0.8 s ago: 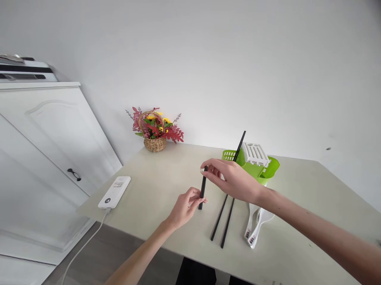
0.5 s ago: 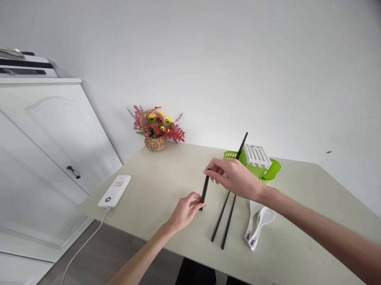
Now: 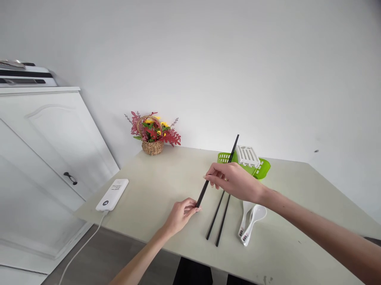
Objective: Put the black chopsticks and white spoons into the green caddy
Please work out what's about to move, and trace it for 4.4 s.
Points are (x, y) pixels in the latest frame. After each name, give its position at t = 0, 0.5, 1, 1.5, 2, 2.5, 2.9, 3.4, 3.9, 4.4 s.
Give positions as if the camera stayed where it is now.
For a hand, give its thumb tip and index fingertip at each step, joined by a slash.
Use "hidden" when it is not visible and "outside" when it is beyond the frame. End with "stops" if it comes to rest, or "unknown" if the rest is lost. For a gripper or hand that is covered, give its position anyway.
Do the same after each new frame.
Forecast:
pair of black chopsticks: (204, 191) (250, 132) (236, 147) (230, 152) (231, 152) (233, 149) stops
pair of black chopsticks: (219, 216) (219, 216) (219, 216) (219, 216) (219, 216) (219, 216) (219, 216) (218, 197) (201, 196) (219, 183)
left hand: (200, 208)/(199, 208) (199, 199)/(197, 199) (198, 198)/(198, 202) (197, 197)/(198, 203) (197, 197)/(198, 203) (198, 197)/(198, 202) (215, 207)/(212, 205) (210, 212)/(215, 205) (194, 208)/(202, 202) (223, 191)/(220, 189)
right hand: (208, 175)/(212, 182) (271, 111)/(274, 120) (243, 131)/(247, 136) (231, 137)/(235, 141) (231, 134)/(232, 135) (229, 151)/(222, 147) (247, 173)/(232, 167) (264, 194)/(248, 185) (258, 210)/(243, 201) (243, 202)/(235, 197)

